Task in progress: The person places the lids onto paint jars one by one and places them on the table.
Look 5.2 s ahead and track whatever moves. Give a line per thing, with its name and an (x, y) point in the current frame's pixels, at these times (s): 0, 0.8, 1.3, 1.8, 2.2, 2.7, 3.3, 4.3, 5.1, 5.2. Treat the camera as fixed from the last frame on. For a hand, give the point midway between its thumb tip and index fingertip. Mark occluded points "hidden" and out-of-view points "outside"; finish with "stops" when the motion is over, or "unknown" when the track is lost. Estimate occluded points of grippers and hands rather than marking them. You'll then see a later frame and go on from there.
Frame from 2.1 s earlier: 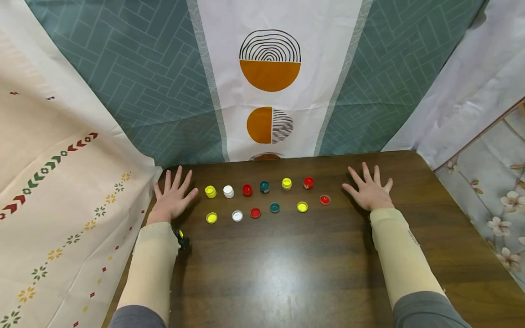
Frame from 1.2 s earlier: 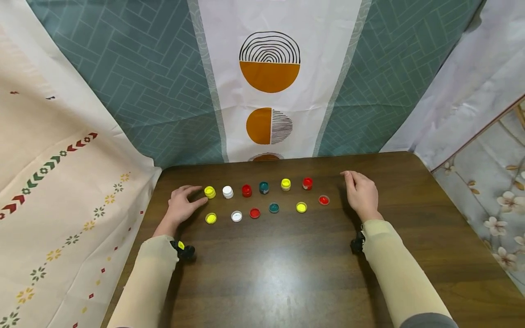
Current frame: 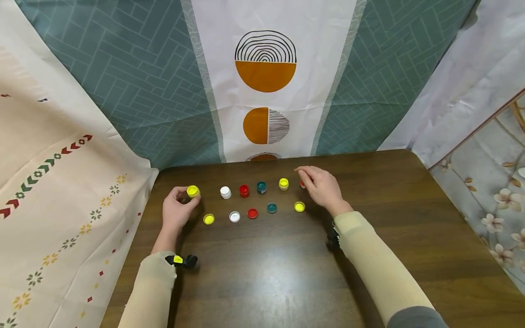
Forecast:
yellow paint jar: (193, 192) (181, 201) (179, 203) (182, 203) (183, 203) (203, 194) (246, 194) (269, 208) stops
yellow jar lid: (208, 219) (208, 219) (208, 219) (207, 226) (206, 231) (268, 198) (306, 193) (286, 200) (279, 206) (279, 206)
left hand: (192, 194) (181, 203) (179, 204) (181, 204) (182, 204) (203, 198) (244, 195) (267, 209) stops
right hand: (295, 173) (214, 216) (205, 221) (201, 224) (204, 228) (261, 198) (299, 193) (283, 202) (277, 208) (277, 208)

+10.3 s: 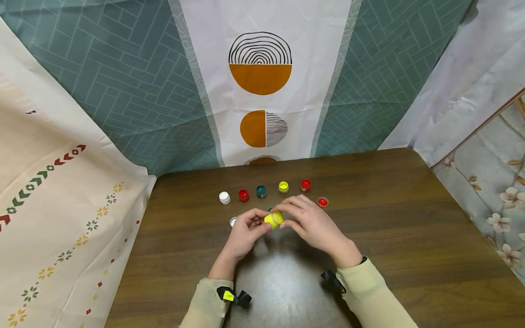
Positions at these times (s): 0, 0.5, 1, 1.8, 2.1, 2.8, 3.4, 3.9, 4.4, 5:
yellow paint jar: (271, 220) (271, 220) (270, 221) (268, 221) (267, 221) (270, 224) (213, 215) (204, 201) stops
yellow jar lid: (277, 218) (279, 216) (276, 216) (276, 218) (274, 216) (271, 220) (212, 212) (203, 198) stops
left hand: (269, 222) (271, 223) (270, 223) (268, 224) (267, 223) (268, 225) (213, 215) (201, 201) stops
right hand: (274, 220) (276, 220) (273, 219) (272, 219) (270, 218) (281, 205) (300, 201) (292, 207) stops

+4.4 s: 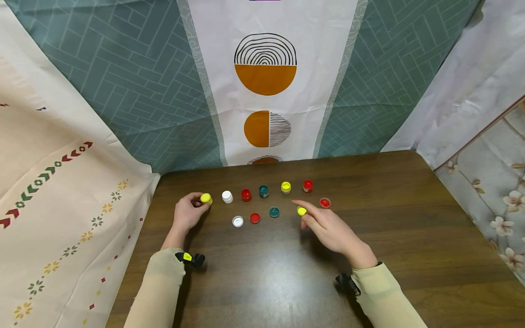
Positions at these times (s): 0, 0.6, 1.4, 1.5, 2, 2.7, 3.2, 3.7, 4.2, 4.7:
white paint jar: (227, 197) (227, 197) (227, 197) (227, 197) (227, 196) (227, 198) (227, 198) (221, 201) (210, 198) (206, 197)
left hand: (202, 200) (202, 200) (221, 198) (222, 200) (222, 198) (226, 200) (226, 200) (220, 203) (209, 201) (203, 199)
right hand: (294, 209) (294, 209) (298, 208) (298, 208) (299, 210) (297, 212) (297, 212) (291, 212) (269, 213) (248, 218)

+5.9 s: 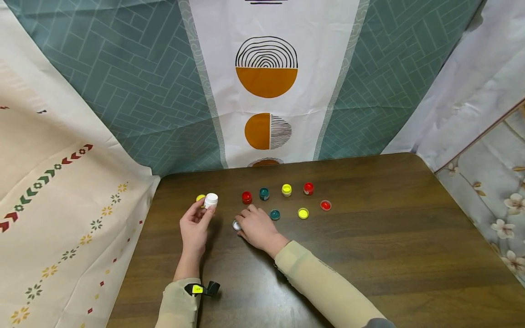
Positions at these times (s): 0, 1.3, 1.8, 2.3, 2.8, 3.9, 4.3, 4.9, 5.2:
white paint jar: (211, 200) (219, 200) (237, 200) (252, 204) (259, 209) (266, 216) (267, 217) stops
white jar lid: (236, 225) (283, 204) (303, 197) (289, 200) (283, 205) (274, 213) (274, 215) (275, 218) (274, 219)
left hand: (208, 204) (216, 204) (234, 202) (249, 206) (256, 211) (262, 218) (264, 219) (266, 222) (265, 223)
right hand: (235, 226) (279, 205) (298, 197) (285, 200) (280, 205) (271, 214) (270, 216) (272, 219) (272, 222)

